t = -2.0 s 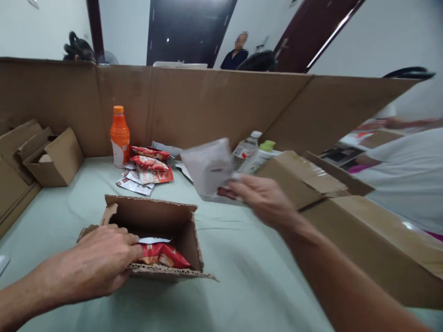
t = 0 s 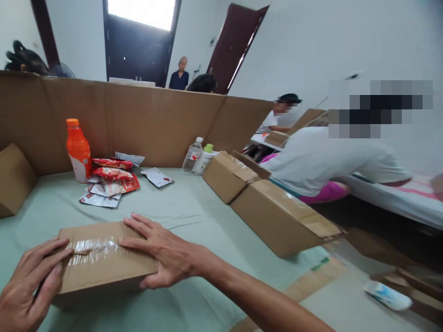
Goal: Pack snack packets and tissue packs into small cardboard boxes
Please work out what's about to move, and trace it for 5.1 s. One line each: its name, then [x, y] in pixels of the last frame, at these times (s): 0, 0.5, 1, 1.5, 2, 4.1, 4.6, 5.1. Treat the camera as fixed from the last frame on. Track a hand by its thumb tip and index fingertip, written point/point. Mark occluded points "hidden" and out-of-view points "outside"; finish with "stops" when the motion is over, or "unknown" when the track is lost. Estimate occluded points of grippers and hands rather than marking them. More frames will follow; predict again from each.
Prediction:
small taped cardboard box: [107, 261] [197, 206] [212, 182] [207, 186] stops
small taped cardboard box: [14, 180] [14, 180] [14, 180] [14, 180] [3, 210] hidden [61, 329] [64, 313]
red snack packet: [113, 163] [113, 163] [113, 163] [113, 163] [113, 163] [118, 168] [93, 240] [89, 300]
left hand: [56, 270]/[72, 251] [106, 261]/[111, 242] [116, 276]/[122, 261] [48, 214]/[41, 198] [5, 218]/outside unknown
right hand: [143, 298]/[117, 246] [213, 218]/[213, 196] [215, 183]/[222, 180] [142, 257]/[138, 243] [143, 256]/[139, 243] [127, 164]/[127, 167] [132, 239]/[119, 261] [129, 289]/[119, 304]

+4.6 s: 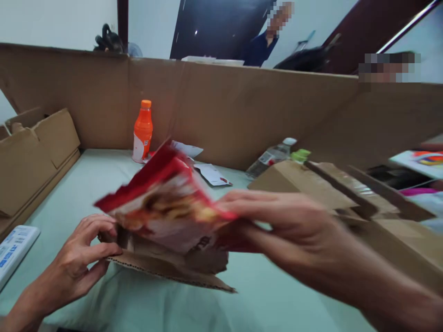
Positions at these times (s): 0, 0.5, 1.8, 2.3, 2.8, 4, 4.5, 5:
small taped cardboard box: [170, 258] [166, 241] hidden hidden [178, 252] [166, 248] [179, 257] [177, 249]
red snack packet: [173, 205] [147, 251] [170, 254] stops
white and maroon pouch: [187, 149] [187, 149] [187, 149] [177, 149] [248, 159] [165, 235] stops
white and maroon pouch: [213, 175] [213, 175] [213, 175] [213, 175] [213, 175] [213, 175] [210, 170] [189, 242]
left hand: [100, 248]/[122, 255] [116, 261]/[145, 251] unknown
right hand: [224, 216]/[205, 230] [187, 258]/[174, 265] [188, 174]/[186, 166] [181, 150]/[184, 147] [241, 183]/[241, 179] [220, 183]/[218, 182] [209, 177]/[212, 176] [219, 217]/[199, 225]

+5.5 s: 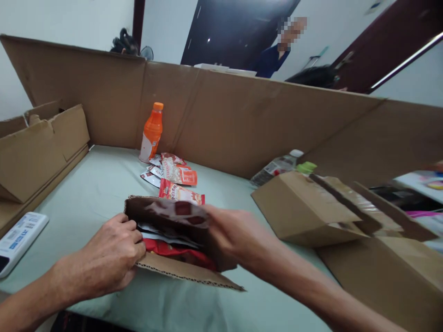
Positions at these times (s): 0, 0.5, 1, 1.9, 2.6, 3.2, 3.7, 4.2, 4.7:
small taped cardboard box: [181, 242] [180, 238] [168, 236] [169, 234] [240, 266] [388, 279] [329, 244] stops
small taped cardboard box: [29, 161] [29, 161] [29, 161] [29, 161] [29, 161] [29, 161] [29, 161] [29, 161] [81, 182]
red snack packet: [182, 195] [182, 195] [182, 195] [182, 195] [182, 195] [182, 195] [178, 198] [167, 164] [167, 164]
white and maroon pouch: [176, 218] [156, 228] [164, 226] hidden hidden hidden hidden hidden hidden
left hand: [131, 257]/[136, 260] [130, 252]/[143, 253] [127, 234]/[132, 213] [132, 222]/[139, 214] [159, 245]/[169, 221] [158, 236]/[168, 224] [172, 194]/[168, 185] [73, 151]/[60, 129] [64, 172]/[72, 167]
right hand: [205, 223]/[198, 230] [171, 235]/[153, 229] [211, 248]/[197, 242] [199, 248]/[182, 230] [273, 309]/[257, 255] [385, 275]/[437, 250] [191, 213]/[185, 193] [178, 190]/[177, 182] [190, 212]/[184, 200]

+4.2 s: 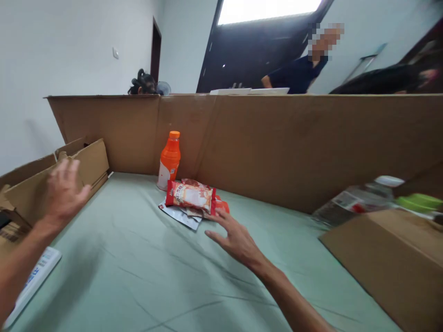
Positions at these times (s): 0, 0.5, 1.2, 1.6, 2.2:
small taped cardboard box: [38, 192] [94, 218] [201, 297] [200, 300] [198, 307]
red snack packet: [190, 196] [190, 196] [190, 196] [192, 199] [258, 286]
left hand: [91, 185]/[82, 164] [77, 212]/[86, 205] [139, 300]/[150, 326] unknown
right hand: [206, 229]/[205, 217] [225, 268]/[216, 246] [217, 205]/[210, 198] [190, 192]/[193, 190] [237, 298]/[241, 297]

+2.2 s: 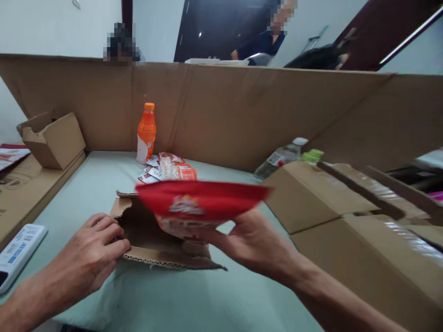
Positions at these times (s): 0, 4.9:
small taped cardboard box: [166, 238] [172, 246]
red snack packet: [201, 207] [162, 244]
bunch of white pouches: [149, 176] [216, 200]
left hand: [114, 244]/[127, 253] [125, 255]/[132, 259]
right hand: [189, 220]/[192, 220] [230, 227]/[235, 250]

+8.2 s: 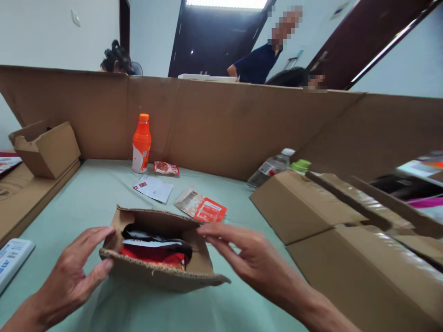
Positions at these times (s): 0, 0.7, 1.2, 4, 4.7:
small taped cardboard box: [161, 249] [148, 245] [299, 311] [266, 205] [266, 205]
small open cardboard box: [47, 149] [47, 149] hidden [111, 238] [143, 278]
orange and clear snack packet: [201, 207] [201, 207] [201, 207] [172, 201] [179, 201]
left hand: [103, 254]/[112, 230] [106, 256]/[115, 231] [189, 285]/[205, 250] [66, 262]/[86, 260] [99, 306]/[108, 296]
right hand: [211, 232]/[195, 232] [179, 294]/[161, 234] outside/[334, 306] [175, 214]/[179, 198] [164, 260]/[142, 266]

